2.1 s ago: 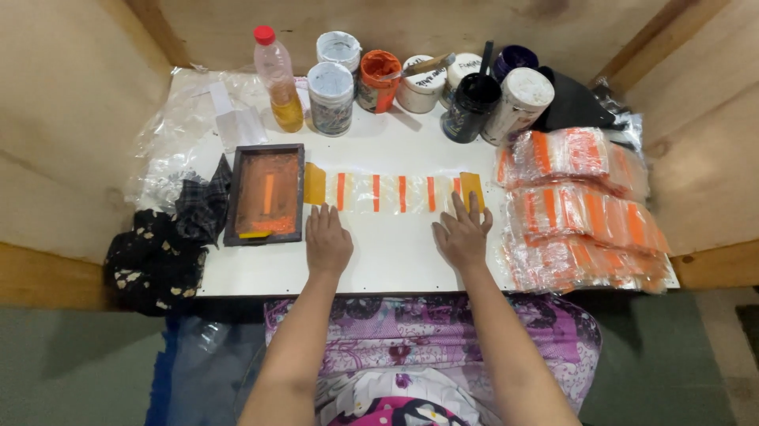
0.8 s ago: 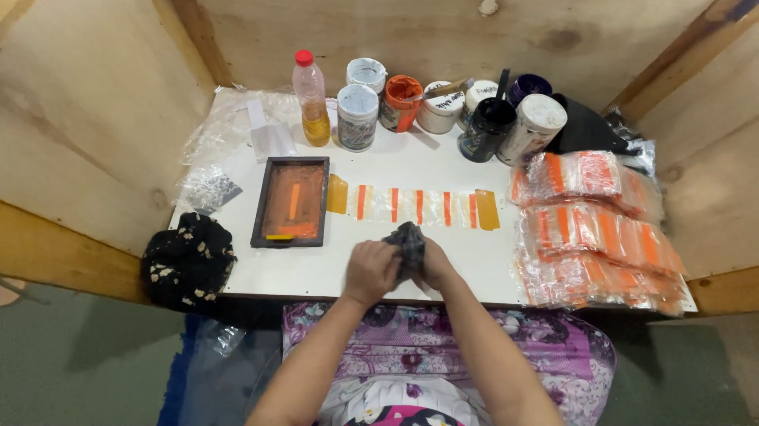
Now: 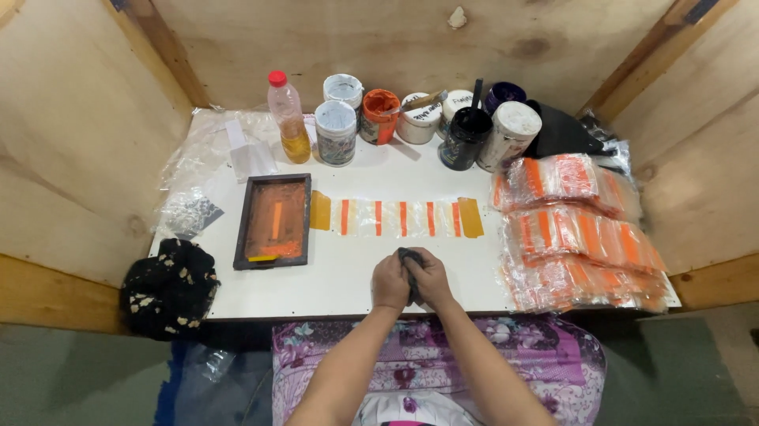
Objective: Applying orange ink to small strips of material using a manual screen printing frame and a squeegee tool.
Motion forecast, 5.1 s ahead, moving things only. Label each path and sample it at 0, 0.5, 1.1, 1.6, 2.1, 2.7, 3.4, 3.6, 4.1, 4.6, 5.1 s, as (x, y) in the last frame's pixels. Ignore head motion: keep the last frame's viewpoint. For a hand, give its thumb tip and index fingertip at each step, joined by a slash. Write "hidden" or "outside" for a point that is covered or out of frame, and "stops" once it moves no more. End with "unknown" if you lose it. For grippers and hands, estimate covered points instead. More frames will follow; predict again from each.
dark plaid cloth: (410, 270) (411, 271) (418, 266) (425, 276) (414, 270) (407, 279) (408, 251) (406, 251) (390, 251) (372, 249) (418, 282)
left hand: (403, 263)/(406, 261) (406, 261)/(405, 263) (395, 252)/(398, 254) (415, 259)/(412, 262) (381, 250)/(388, 251) (383, 262)/(380, 253) (381, 264)/(366, 237) (378, 268)/(364, 239) (373, 266)/(365, 243) (374, 265)/(364, 237) (397, 264)/(381, 238)
right hand: (406, 256)/(401, 253) (413, 257)/(415, 251) (450, 246)/(451, 229) (435, 239)/(434, 247) (421, 248)/(429, 250) (401, 254)/(397, 226) (377, 246)/(358, 243) (371, 248)/(366, 247) (367, 254)/(357, 219) (369, 232)/(358, 204) (413, 251)/(410, 234)

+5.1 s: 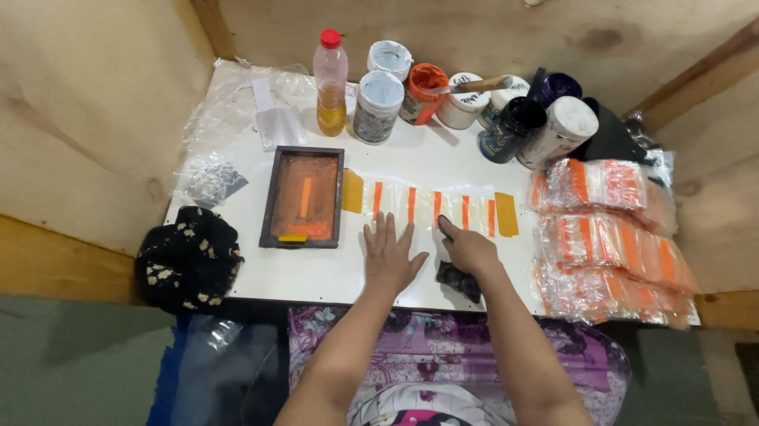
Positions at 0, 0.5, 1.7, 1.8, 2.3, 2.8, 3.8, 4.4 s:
dark plaid cloth: (457, 278) (457, 272) (441, 268) (438, 272) (431, 241) (488, 270) (478, 268) (465, 249)
left hand: (427, 254)/(411, 225) (442, 262)/(425, 237) (429, 259)/(420, 231) (427, 268)/(414, 228) (439, 258)/(418, 235) (443, 256)/(430, 223) (471, 267)/(451, 231) (472, 270)/(454, 230)
right hand: (445, 243)/(441, 223) (438, 241)/(418, 227) (419, 248)/(403, 221) (415, 239)/(400, 225) (420, 208)/(407, 198) (463, 236)/(457, 224) (460, 239)/(438, 224) (455, 213)/(453, 194)

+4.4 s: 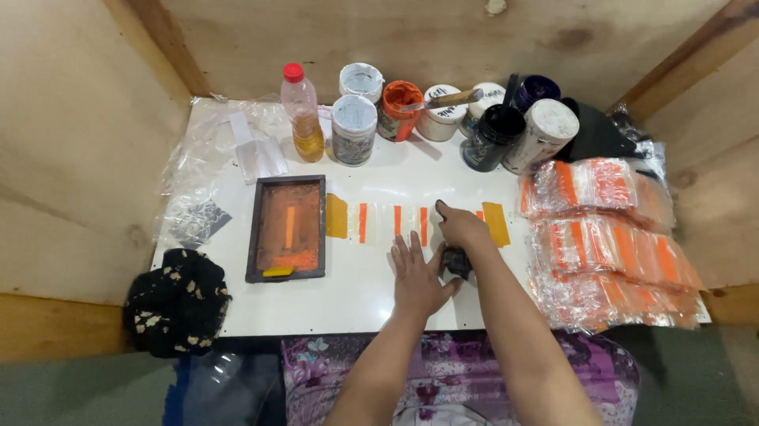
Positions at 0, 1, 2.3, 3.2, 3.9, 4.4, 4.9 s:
dark plaid cloth: (455, 262) (440, 286) (409, 286) (411, 288) (406, 277) (406, 268) (433, 290)
left hand: (462, 284)/(441, 244) (421, 248)/(425, 258) (401, 254)/(410, 238) (403, 247)/(410, 242) (404, 238)/(405, 227) (401, 221)/(401, 213) (432, 255)/(435, 259)
right hand: (441, 226)/(438, 206) (438, 256)/(433, 246) (421, 268)/(415, 255) (417, 265)/(419, 264) (415, 265)/(420, 276) (416, 265)/(420, 276) (437, 264)/(431, 243)

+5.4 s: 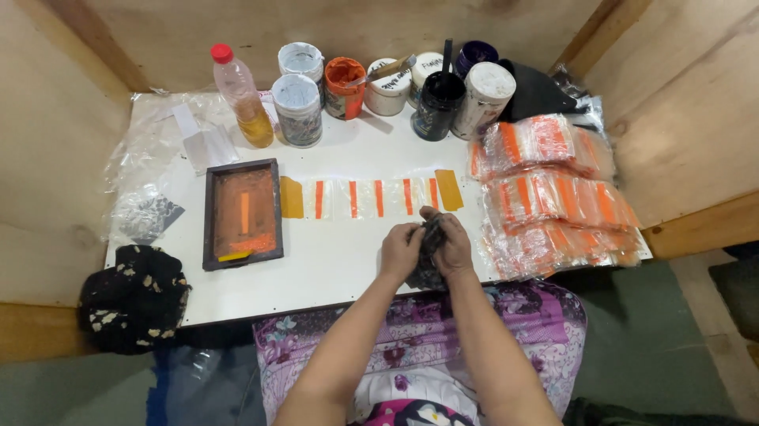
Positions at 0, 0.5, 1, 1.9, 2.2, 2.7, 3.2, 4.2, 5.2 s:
dark plaid cloth: (428, 256) (433, 280) (437, 281) (440, 273) (439, 276) (442, 276) (453, 300) (453, 277) (340, 268)
clear plastic strip with orange stripes: (372, 198) (372, 198) (372, 198) (372, 198) (372, 198) (372, 198) (389, 208) stops
left hand: (422, 228)/(422, 229) (447, 250)/(427, 217) (447, 249)/(426, 221) (441, 242)/(427, 218) (442, 242)/(423, 209) (455, 233)/(428, 206) (449, 268)/(434, 236) (439, 261)/(433, 226) (296, 217)/(300, 210)
right hand: (437, 219)/(437, 225) (448, 224)/(440, 210) (438, 220)/(419, 224) (434, 212)/(426, 194) (449, 224)/(448, 208) (458, 233)/(454, 216) (447, 241)/(433, 228) (436, 236)/(439, 213) (392, 220)/(391, 210)

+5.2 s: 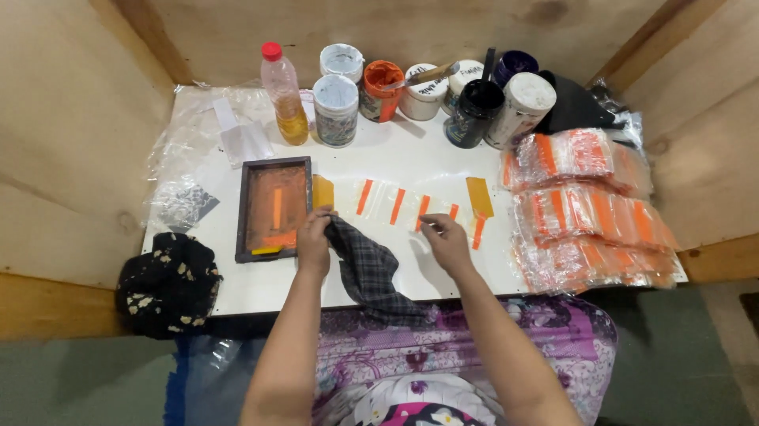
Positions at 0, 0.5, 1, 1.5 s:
dark plaid cloth: (370, 272) (372, 294) stops
left hand: (327, 218)/(331, 211) (344, 229)/(345, 223) (342, 224)/(342, 226) (340, 226)/(337, 221)
right hand: (421, 227)/(420, 217) (494, 228)/(494, 221) (491, 222)/(496, 220) (482, 247)/(484, 241)

